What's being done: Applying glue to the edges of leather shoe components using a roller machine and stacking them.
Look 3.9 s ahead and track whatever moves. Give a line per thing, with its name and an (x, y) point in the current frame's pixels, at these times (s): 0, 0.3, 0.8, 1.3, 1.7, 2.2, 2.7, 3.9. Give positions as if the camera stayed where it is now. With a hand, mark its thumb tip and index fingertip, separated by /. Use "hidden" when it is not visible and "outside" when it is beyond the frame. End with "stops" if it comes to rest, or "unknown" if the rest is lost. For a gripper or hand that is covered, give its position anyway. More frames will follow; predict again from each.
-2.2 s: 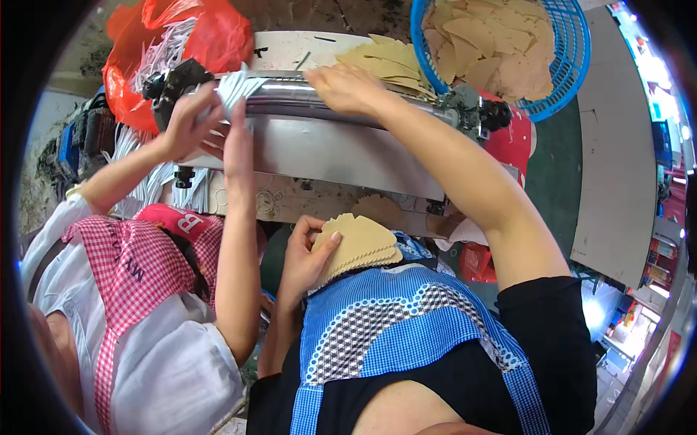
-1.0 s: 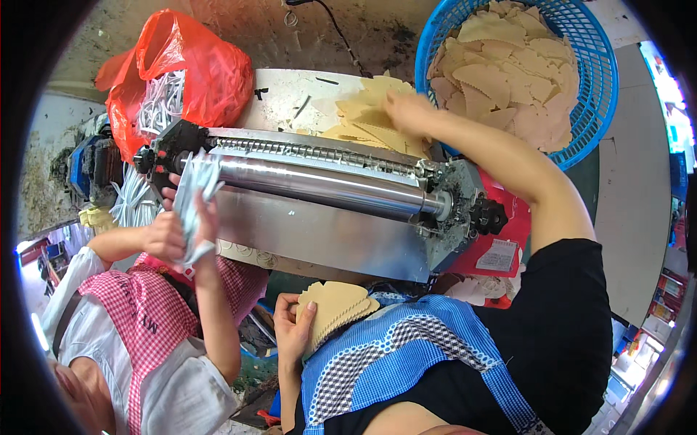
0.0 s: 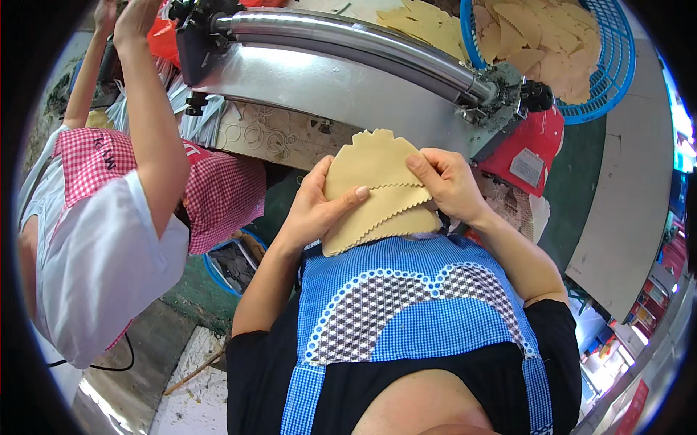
stack of tan leather pieces: (376, 201) (376, 200) (375, 210) (355, 185) (359, 183) (360, 203) (371, 199) (371, 196)
serrated tan leather piece: (376, 161) (402, 119) hidden hidden hidden hidden hidden hidden
serrated tan leather piece: hidden hidden (370, 165) (433, 92) hidden hidden hidden hidden
serrated tan leather piece: hidden hidden hidden (341, 142) (416, 133) (431, 33) stops
left hand: (366, 188)/(354, 173) (358, 191)/(360, 183) (378, 188)/(383, 180) (333, 178)/(334, 181) (341, 181)/(331, 155) (349, 178)/(336, 187) (361, 175)/(354, 157) (347, 176)/(347, 172)
right hand: (409, 164)/(413, 179) (446, 137)/(446, 153) (414, 167)/(409, 184) (437, 107)/(424, 109) (433, 135)/(423, 135) (389, 169)/(399, 171) (412, 163)/(415, 174) (408, 159)/(402, 172)

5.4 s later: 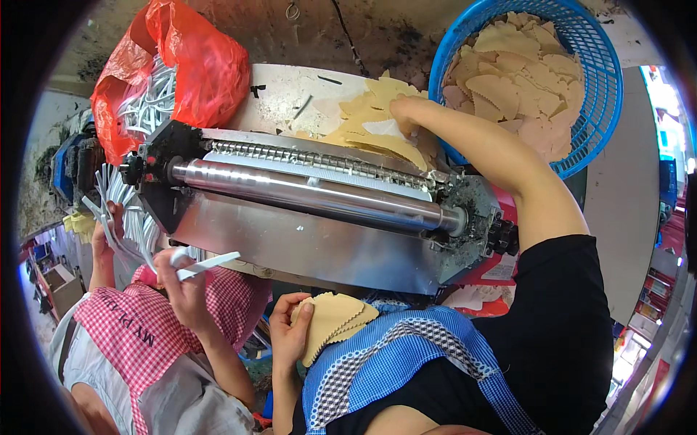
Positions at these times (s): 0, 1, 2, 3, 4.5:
stack of tan leather pieces: (333, 320) (342, 324) (359, 330) (362, 332) (347, 324)
left hand: (308, 305)/(306, 297) (324, 319)/(316, 302) (341, 320)/(337, 317) (347, 326)/(346, 313) (323, 312)/(320, 317)
right hand: (413, 139)/(400, 114) (399, 159)/(398, 146) (384, 308)/(386, 314) (387, 311)/(395, 309) (368, 302)/(377, 301)

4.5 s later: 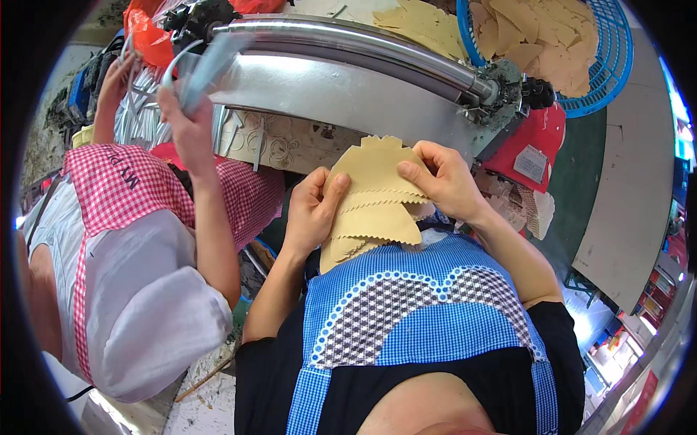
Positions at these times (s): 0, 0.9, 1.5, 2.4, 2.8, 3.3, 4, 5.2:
stack of tan leather pieces: (374, 198) (375, 198) (369, 208) (365, 199) (367, 202) (380, 213) (362, 212) (371, 188)
serrated tan leather piece: hidden (377, 163) (385, 130) hidden hidden hidden hidden hidden
serrated tan leather piece: hidden hidden hidden (373, 169) (376, 162) (387, 142) hidden hidden
left hand: (347, 182)/(342, 193) (368, 196)/(361, 174) (352, 187)/(341, 178) (347, 191)/(345, 184) (354, 185)/(357, 178) (367, 198)/(362, 174) (373, 196)/(374, 181) (364, 179)/(369, 174)
right hand: (401, 166)/(408, 173) (409, 161)/(409, 180) (423, 132)/(420, 136) (449, 107)/(435, 107) (402, 163)/(406, 175) (426, 156)/(428, 169) (396, 203)/(402, 198) (395, 191)/(400, 198)

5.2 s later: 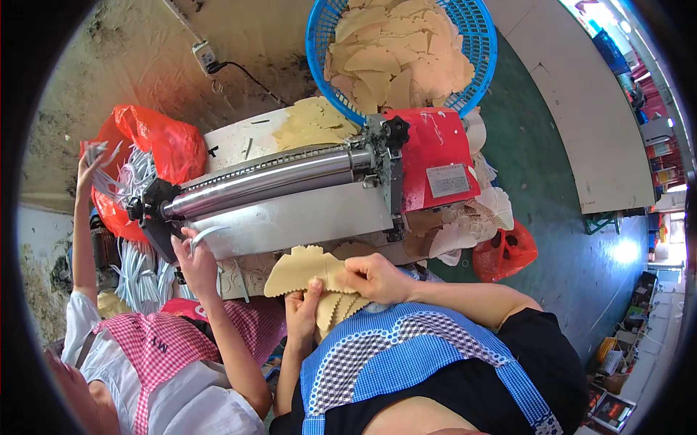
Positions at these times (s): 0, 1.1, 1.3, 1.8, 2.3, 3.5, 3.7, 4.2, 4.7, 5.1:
stack of tan leather pieces: (325, 285) (308, 316) (294, 313) (307, 296) (320, 307) (340, 305) (338, 298) (320, 299) (315, 292) (319, 291)
serrated tan leather piece: hidden (316, 252) (317, 211) hidden hidden hidden hidden hidden hidden hidden
serrated tan leather piece: hidden hidden (270, 302) (332, 225) hidden hidden hidden hidden hidden hidden
serrated tan leather piece: hidden hidden hidden hidden hidden (314, 269) (343, 184) (319, 151) stops
left hand: (316, 281)/(322, 274) (293, 314)/(295, 303) (284, 306)/(284, 294) (304, 301)/(294, 287) (314, 292)/(314, 278) (324, 290)/(319, 278) (322, 284)/(318, 282) (291, 292)/(296, 303) (288, 292)/(294, 303) (294, 292)/(299, 300)
right hand: (338, 280)/(350, 282) (347, 251)/(352, 261) (349, 208)/(344, 222) (347, 218)/(343, 222) (324, 243)/(322, 243) (338, 236)/(336, 242) (344, 183)/(335, 192) (310, 108)/(300, 103) (333, 128)/(307, 114) (333, 128)/(318, 117)

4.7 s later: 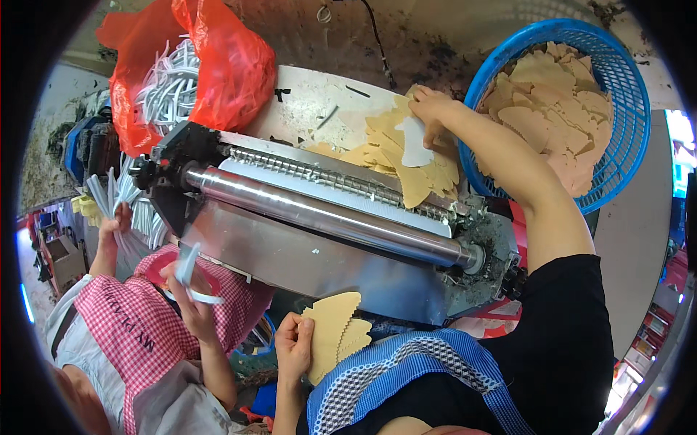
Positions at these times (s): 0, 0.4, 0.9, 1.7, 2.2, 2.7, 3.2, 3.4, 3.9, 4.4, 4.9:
stack of tan leather pieces: (335, 332) (339, 328) (340, 333) (339, 336) (354, 340) (358, 338) (348, 336) (319, 337) (334, 342) (336, 338) (354, 324)
serrated tan leather piece: hidden hidden hidden hidden hidden (360, 314) (355, 308) (388, 260) hidden hidden hidden
serrated tan leather piece: hidden hidden hidden hidden hidden hidden hidden (317, 328) (405, 246) (440, 174) (440, 174)
left hand: (308, 319)/(308, 330) (313, 318)/(314, 326) (314, 321)/(315, 329) (314, 326)/(315, 335) (324, 328)/(316, 336) (354, 347)/(349, 317) (340, 333)/(341, 317) (304, 327)/(311, 315) (331, 335)/(327, 324) (330, 327)/(327, 316) (344, 340)/(345, 326)
right hand: (431, 144)/(411, 107) (431, 145)/(422, 120) (418, 132)/(418, 119) (395, 173)/(402, 154) (406, 183)/(399, 172) (395, 323)/(400, 327) (386, 328)/(382, 335) (410, 285)/(398, 291) (418, 257)/(403, 248) (426, 271)/(416, 265) (386, 314)/(386, 315)

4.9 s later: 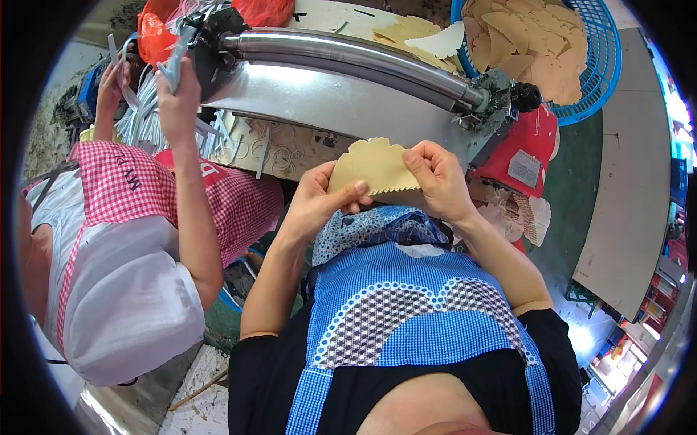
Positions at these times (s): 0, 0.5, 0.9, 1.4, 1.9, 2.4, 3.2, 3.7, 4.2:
pile of tan leather pieces: (416, 40) (416, 40) (416, 40) (416, 40) (416, 40) (416, 40) (409, 64) (412, 64) (408, 59)
serrated tan leather piece: hidden (401, 121) (422, 85) (448, 42) (448, 42) hidden hidden hidden hidden
left hand: (364, 181)/(364, 174) (349, 167)/(350, 168) (354, 175)/(355, 183) (357, 164)/(356, 165) (338, 154)/(337, 148) (363, 90)/(360, 89) (416, 73)/(398, 51) (414, 66)/(395, 53) (414, 47)/(405, 49)
right hand: (407, 153)/(406, 166) (436, 144)/(430, 151) (394, 175)/(398, 176) (406, 166)/(398, 176) (513, 23)/(505, 22) (447, 39)/(449, 31) (424, 62)/(414, 83) (430, 56)/(426, 78) (419, 53)/(414, 65)

